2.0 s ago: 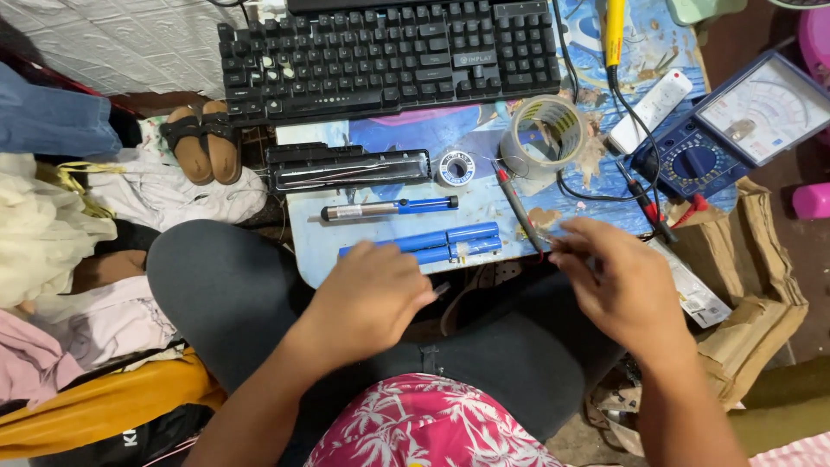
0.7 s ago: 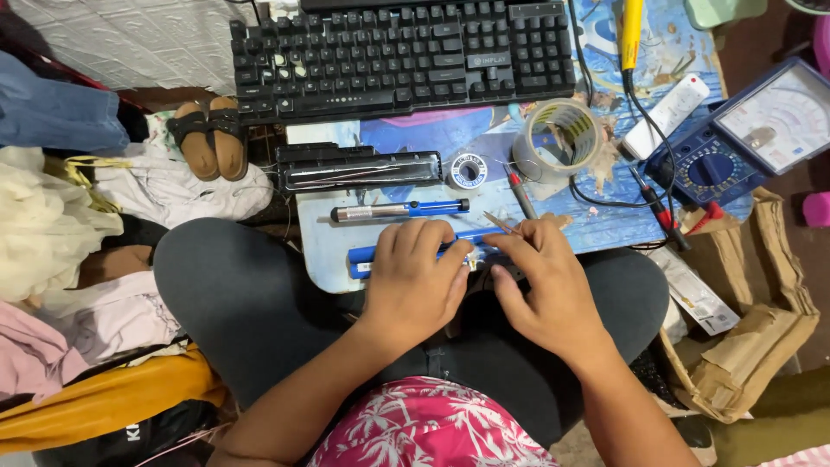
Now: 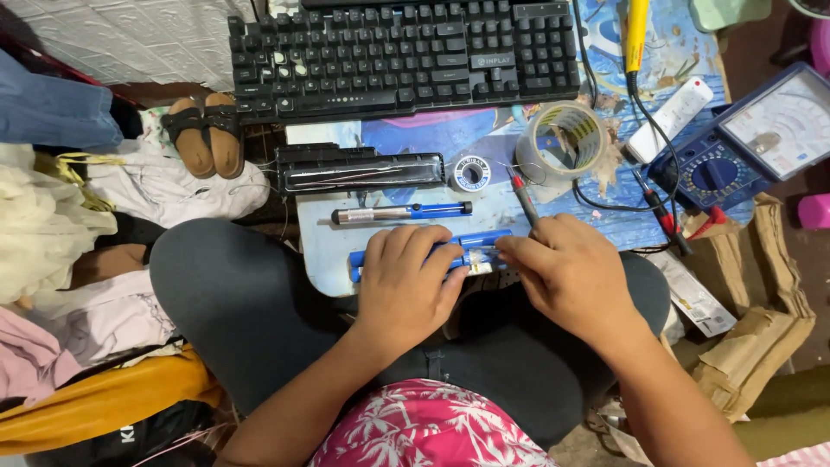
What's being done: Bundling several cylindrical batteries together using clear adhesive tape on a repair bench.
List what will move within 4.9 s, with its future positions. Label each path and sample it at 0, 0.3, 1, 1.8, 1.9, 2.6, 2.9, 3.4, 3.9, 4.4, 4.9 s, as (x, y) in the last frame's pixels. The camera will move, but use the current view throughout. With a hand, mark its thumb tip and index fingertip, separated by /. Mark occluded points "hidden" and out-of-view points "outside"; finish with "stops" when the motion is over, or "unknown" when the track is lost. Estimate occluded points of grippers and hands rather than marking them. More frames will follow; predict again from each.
small metal scissors: hidden hidden hidden hidden (524, 316) (498, 319) (496, 325) (484, 315) hidden hidden hidden
left hand: (466, 265)/(457, 248) (468, 264)/(457, 250) (467, 264)/(458, 250) (465, 264)/(474, 253) (464, 265)/(480, 252) (462, 267)/(480, 261) (463, 270)/(479, 263) (460, 269)/(475, 262) (462, 269)/(475, 263) (467, 265)/(466, 255) (466, 265)/(465, 255)
right hand: (508, 251)/(507, 250) (505, 251)/(503, 251) (507, 250)/(497, 255) (523, 282)/(522, 253) (518, 297)/(512, 260) (510, 299)/(491, 255) (514, 305)/(502, 265) (500, 299)/(485, 257) (509, 278)/(505, 250) (523, 261)/(518, 248) (513, 252)/(516, 245)

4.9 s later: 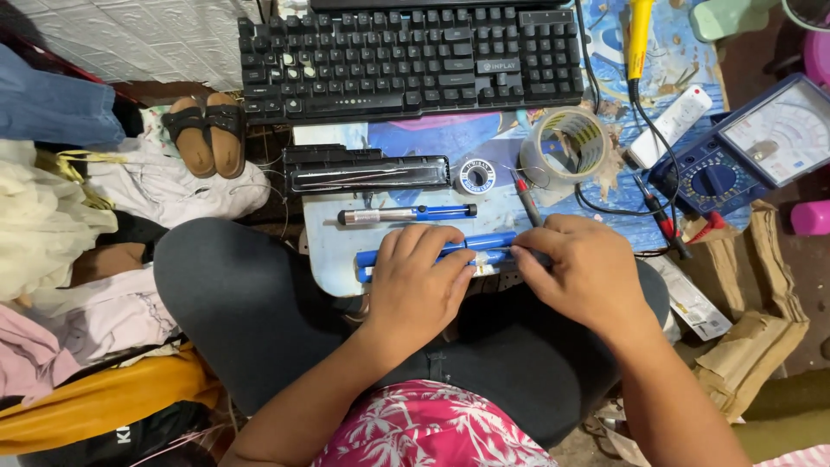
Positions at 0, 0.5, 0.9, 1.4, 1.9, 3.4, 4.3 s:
right hand: (516, 253)/(519, 246) (511, 257)/(515, 252) (506, 257)/(509, 251) (506, 265)/(504, 257) (513, 263)/(510, 253) (519, 256)/(515, 246) (514, 258)/(522, 241)

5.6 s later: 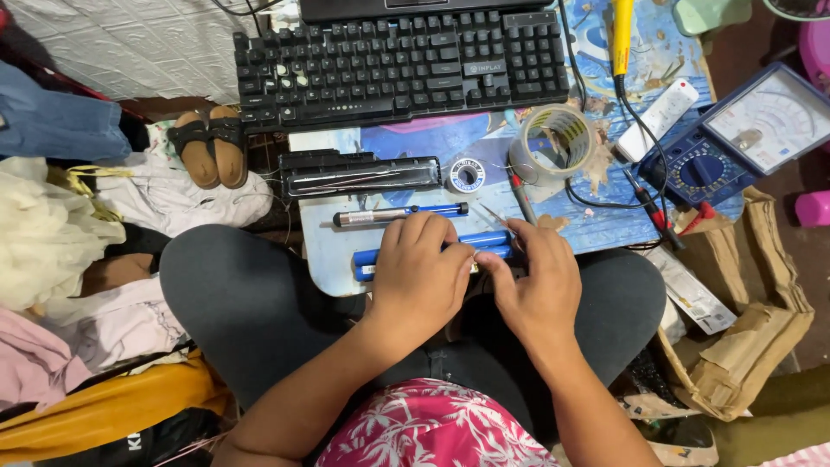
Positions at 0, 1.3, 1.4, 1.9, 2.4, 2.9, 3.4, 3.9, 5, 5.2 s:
small metal scissors: (506, 224) (505, 227) (505, 224) hidden hidden hidden (556, 220) (560, 209) stops
left hand: (468, 257)/(464, 258) (468, 258)/(463, 255) (468, 260)/(463, 254) (467, 258)/(463, 254) (467, 259)/(463, 254) (458, 261)/(464, 257) (477, 267)/(471, 269) (480, 269)/(470, 272) (397, 283)/(395, 250) (393, 279)/(395, 252)
right hand: (477, 254)/(510, 224) (482, 252)/(507, 228) (496, 247)/(510, 228) (522, 250)/(519, 246) (524, 246)/(526, 242) (538, 242)/(532, 236) (563, 222)/(568, 212) (557, 216)/(568, 207) (512, 252)/(517, 235) (478, 271)/(476, 240)

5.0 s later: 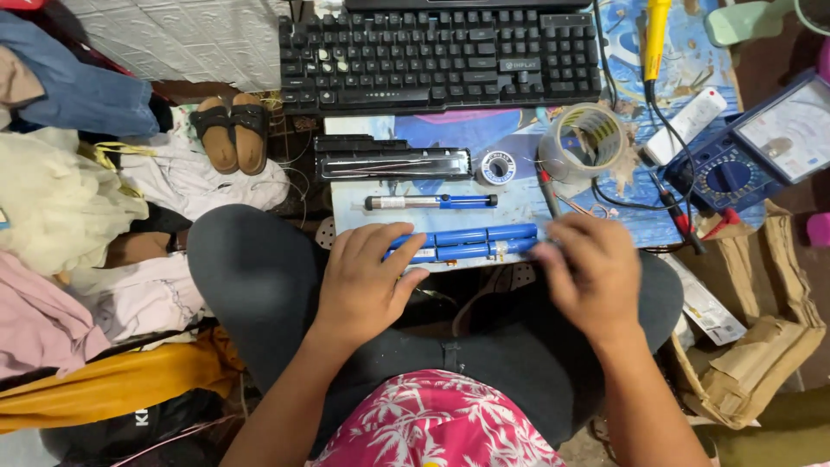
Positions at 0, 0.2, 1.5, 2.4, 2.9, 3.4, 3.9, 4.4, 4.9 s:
roll of clear adhesive tape: (582, 143) (582, 143) (582, 143) (584, 143) (578, 169) (569, 216) (561, 224) (559, 227) (557, 236)
left hand: (423, 269)/(424, 236) (418, 264)/(423, 237) (444, 265)/(449, 235) (493, 242)/(495, 216) (545, 225)/(529, 154) (562, 273)/(544, 180) (553, 268)/(553, 216) (548, 269)/(563, 244) (554, 294)/(541, 219)
right hand: (538, 244)/(543, 228) (503, 262)/(503, 230) (505, 252)/(510, 229) (578, 174)/(583, 163) (601, 204)/(605, 194) (577, 251)/(570, 237) (577, 276)/(554, 245) (574, 276)/(551, 257) (573, 285)/(553, 263)

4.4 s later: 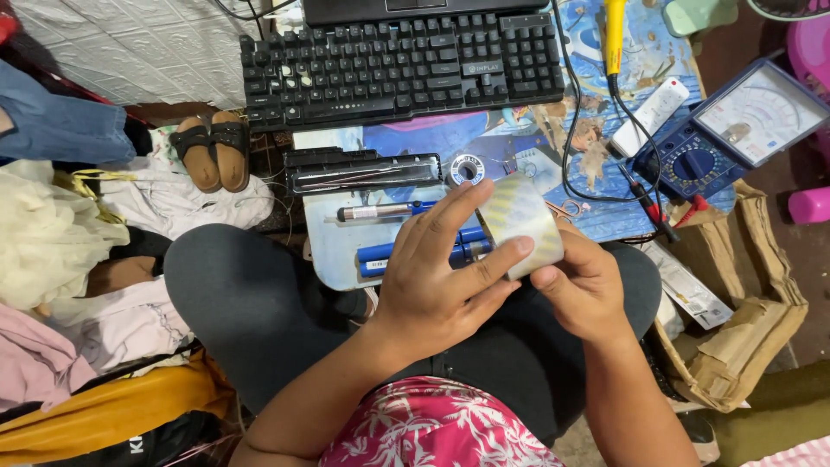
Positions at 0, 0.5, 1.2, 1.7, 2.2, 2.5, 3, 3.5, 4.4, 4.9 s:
roll of clear adhesive tape: (520, 227) (519, 236) (506, 266) (504, 281) (495, 280) (496, 260) (484, 255) (478, 259) (467, 253) (467, 253)
small metal scissors: (562, 210) (562, 210) (562, 210) (562, 210) (552, 209) (563, 221) (575, 225) (566, 253) (503, 279) (505, 279)
left hand: (515, 269)/(525, 244) (521, 293)/(500, 221) (518, 294)/(513, 237) (525, 282)/(512, 255) (468, 258)/(479, 274) (478, 261)/(487, 247) (509, 285)/(484, 240) (504, 286)/(477, 248) (495, 289)/(458, 249) (493, 292)/(456, 249)
right hand: (542, 274)/(521, 256) (543, 283)/(524, 261) (543, 297)/(520, 291) (539, 307)/(520, 301) (552, 244)/(553, 215) (563, 245)/(561, 220) (582, 244)/(582, 233) (577, 260)/(563, 238) (511, 291)/(508, 268) (511, 295)/(513, 273)

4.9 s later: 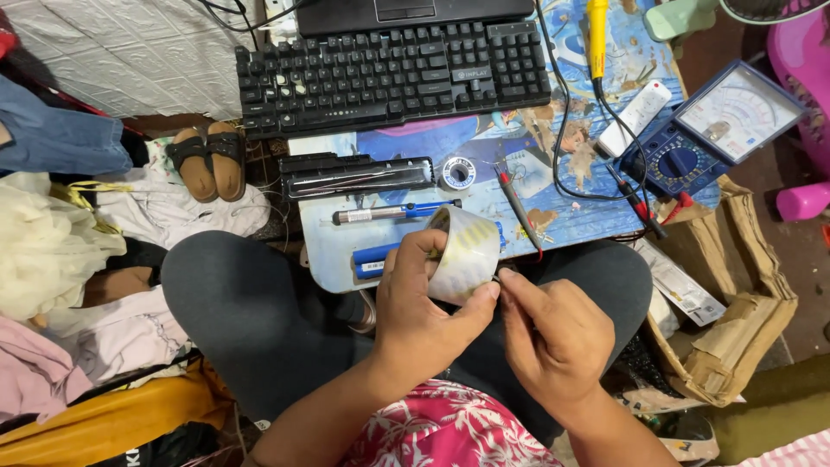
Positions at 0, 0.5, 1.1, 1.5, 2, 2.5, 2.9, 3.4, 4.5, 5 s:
small metal scissors: (499, 279) (498, 281) (503, 286) (499, 287) (494, 287) (496, 301) (496, 285) (486, 288) (497, 283) (495, 289)
left hand: (489, 292)/(451, 251) (489, 292)/(451, 255) (490, 294)/(455, 255) (487, 297)/(454, 254) (482, 293)/(448, 259) (481, 300)/(449, 266) (473, 293)/(445, 257) (472, 294)/(440, 265) (475, 293)/(448, 262) (479, 292)/(451, 260)
right hand: (506, 294)/(507, 273) (504, 295)/(502, 276) (512, 298)/(510, 280) (507, 298)/(504, 282) (500, 300)/(500, 282) (502, 306)/(491, 296) (505, 298)/(501, 280) (496, 302)/(492, 285) (504, 294)/(501, 276) (497, 299)/(490, 288)

